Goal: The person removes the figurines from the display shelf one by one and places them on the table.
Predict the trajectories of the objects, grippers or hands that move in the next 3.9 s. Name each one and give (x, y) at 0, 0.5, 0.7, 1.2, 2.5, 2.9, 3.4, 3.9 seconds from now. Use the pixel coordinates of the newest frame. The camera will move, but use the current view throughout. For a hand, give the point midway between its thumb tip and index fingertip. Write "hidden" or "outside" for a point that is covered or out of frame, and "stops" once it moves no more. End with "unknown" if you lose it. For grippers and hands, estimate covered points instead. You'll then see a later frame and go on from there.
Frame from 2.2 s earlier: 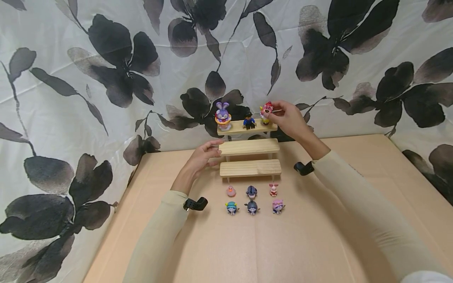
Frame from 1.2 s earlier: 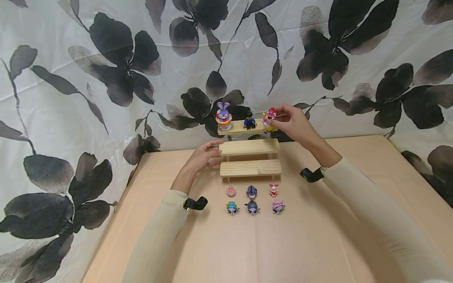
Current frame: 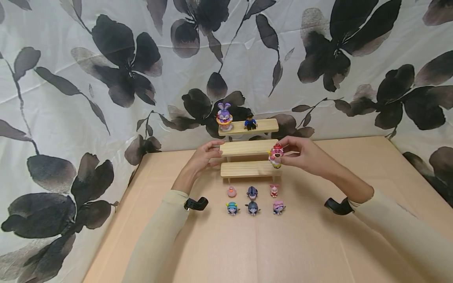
pink bear figurine with red hat: (276, 156) (280, 170) (281, 178) (286, 191) (286, 220) stops
right hand: (275, 156) (279, 171) (281, 178) (286, 192) (284, 222) stops

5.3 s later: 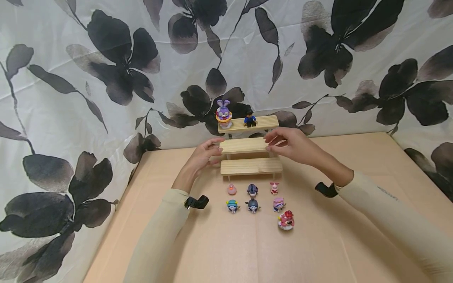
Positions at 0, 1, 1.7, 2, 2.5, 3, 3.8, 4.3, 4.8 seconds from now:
blue and black toy man: (250, 119) (250, 119) (250, 120) (249, 120) (249, 120) (252, 122) (255, 137) (256, 154) (256, 171)
right hand: (266, 145) (254, 112) (246, 113) (247, 113) (246, 114) (250, 116) (254, 132) (253, 149) (254, 168)

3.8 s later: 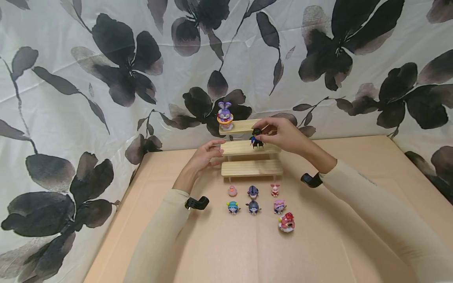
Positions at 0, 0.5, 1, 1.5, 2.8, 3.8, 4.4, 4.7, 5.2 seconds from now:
blue and black toy man: (256, 138) (257, 155) (256, 172) (255, 191) (254, 221) (256, 225) stops
right hand: (255, 134) (254, 150) (254, 169) (253, 188) (252, 221) (254, 224) (254, 223) (253, 213) (247, 179)

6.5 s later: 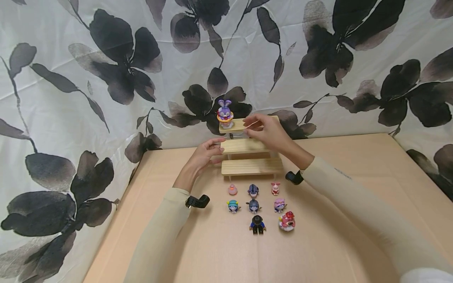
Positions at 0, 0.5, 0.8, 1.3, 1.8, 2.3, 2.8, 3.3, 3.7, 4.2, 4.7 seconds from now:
purple rabbit figurine: (225, 115) (225, 115) (225, 115) (225, 114) (225, 114) (226, 115) (231, 117) (235, 122) (238, 131) (241, 144) (244, 156)
right hand: (244, 127) (235, 117) (231, 115) (225, 111) (223, 114) (224, 115) (229, 117) (234, 123) (237, 133) (241, 146) (244, 158)

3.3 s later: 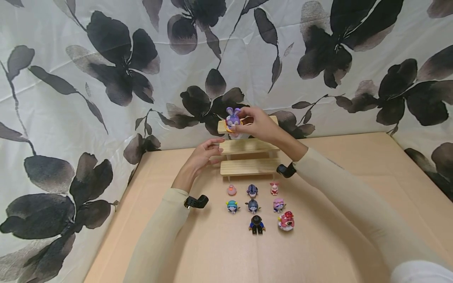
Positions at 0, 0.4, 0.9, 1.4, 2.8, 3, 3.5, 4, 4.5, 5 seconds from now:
purple rabbit figurine: (234, 123) (236, 133) (239, 146) (242, 157) (248, 194) (248, 199) (244, 209) (239, 216) (235, 219) (233, 222)
right hand: (232, 124) (235, 134) (239, 147) (242, 159) (247, 196) (246, 202) (241, 213) (236, 218) (232, 222) (231, 225)

